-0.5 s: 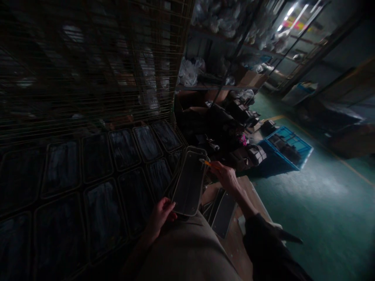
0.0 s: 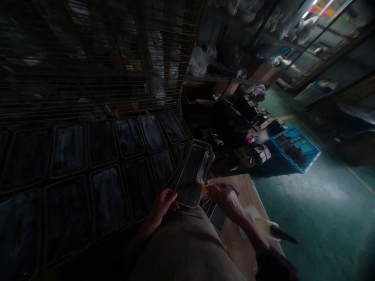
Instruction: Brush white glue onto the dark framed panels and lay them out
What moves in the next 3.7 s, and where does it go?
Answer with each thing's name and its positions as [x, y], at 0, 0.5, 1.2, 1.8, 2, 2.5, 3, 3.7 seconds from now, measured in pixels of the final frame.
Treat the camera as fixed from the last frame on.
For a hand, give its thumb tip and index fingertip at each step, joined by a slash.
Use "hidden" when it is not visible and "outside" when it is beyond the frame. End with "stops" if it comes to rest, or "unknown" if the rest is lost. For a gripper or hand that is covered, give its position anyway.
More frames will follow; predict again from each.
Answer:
yellow-handled glue brush: [211, 162] [207, 164] [202, 154] [191, 201] [205, 173] [202, 196] [215, 183] [210, 157]

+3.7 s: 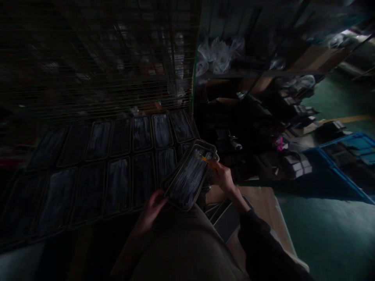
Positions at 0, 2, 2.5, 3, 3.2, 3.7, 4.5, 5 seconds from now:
yellow-handled glue brush: [207, 161] hidden hidden [197, 177] [206, 166] [210, 162] [204, 178] [201, 163]
dark framed panel: [189, 176] [44, 145] stops
left hand: [169, 198]/[166, 195] outside/[1, 169] unknown

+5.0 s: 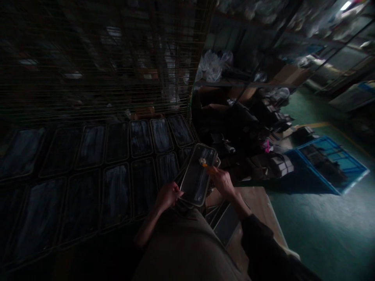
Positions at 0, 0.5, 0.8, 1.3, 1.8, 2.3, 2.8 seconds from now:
yellow-handled glue brush: [207, 166] [202, 178] [210, 151] [205, 170] [194, 196] [220, 160] [212, 157]
right hand: [209, 173]/[206, 170] [210, 172]/[207, 175] [212, 154]/[210, 151] [210, 171]/[206, 169] [205, 202]/[200, 200] [226, 167]/[223, 163] [216, 163]/[212, 159]

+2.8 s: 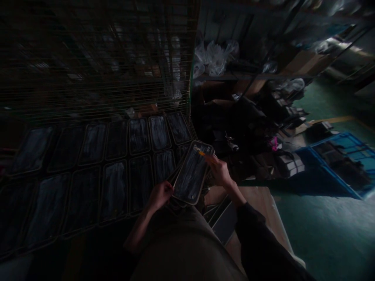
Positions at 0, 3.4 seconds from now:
yellow-handled glue brush: [204, 155] [189, 185]
dark framed panel: [193, 173] [67, 146]
right hand: [208, 161]/[204, 158] [192, 197]/[195, 190]

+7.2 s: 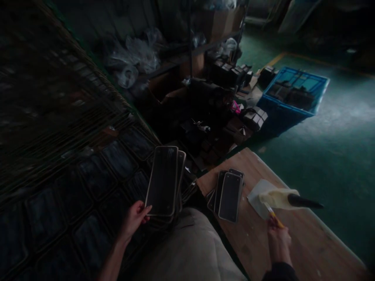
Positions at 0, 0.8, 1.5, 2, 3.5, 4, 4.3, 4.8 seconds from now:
yellow-handled glue brush: [275, 218] [162, 161] [150, 225] [155, 159] [149, 211] [151, 177] [148, 224] [155, 222]
dark framed panel: [162, 180] [147, 192] [142, 191] [142, 194] [142, 196] [146, 194] stops
left hand: [153, 205]/[146, 210] [148, 208]/[146, 209] [146, 210]/[145, 210] [146, 209]/[145, 210] [142, 211]/[147, 208] stops
right hand: [288, 216]/[281, 218] [164, 166]/[163, 162] [158, 229]/[156, 222] [158, 163]/[158, 158] [155, 207]/[156, 203] [155, 184]/[153, 180] [158, 226]/[156, 221] [164, 217]/[165, 214]

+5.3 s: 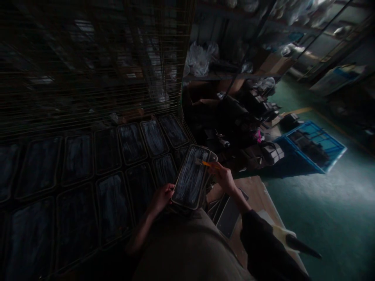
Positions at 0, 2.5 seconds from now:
dark framed panel: [191, 176] [67, 158]
left hand: [174, 191]/[175, 188] [59, 176]/[59, 173]

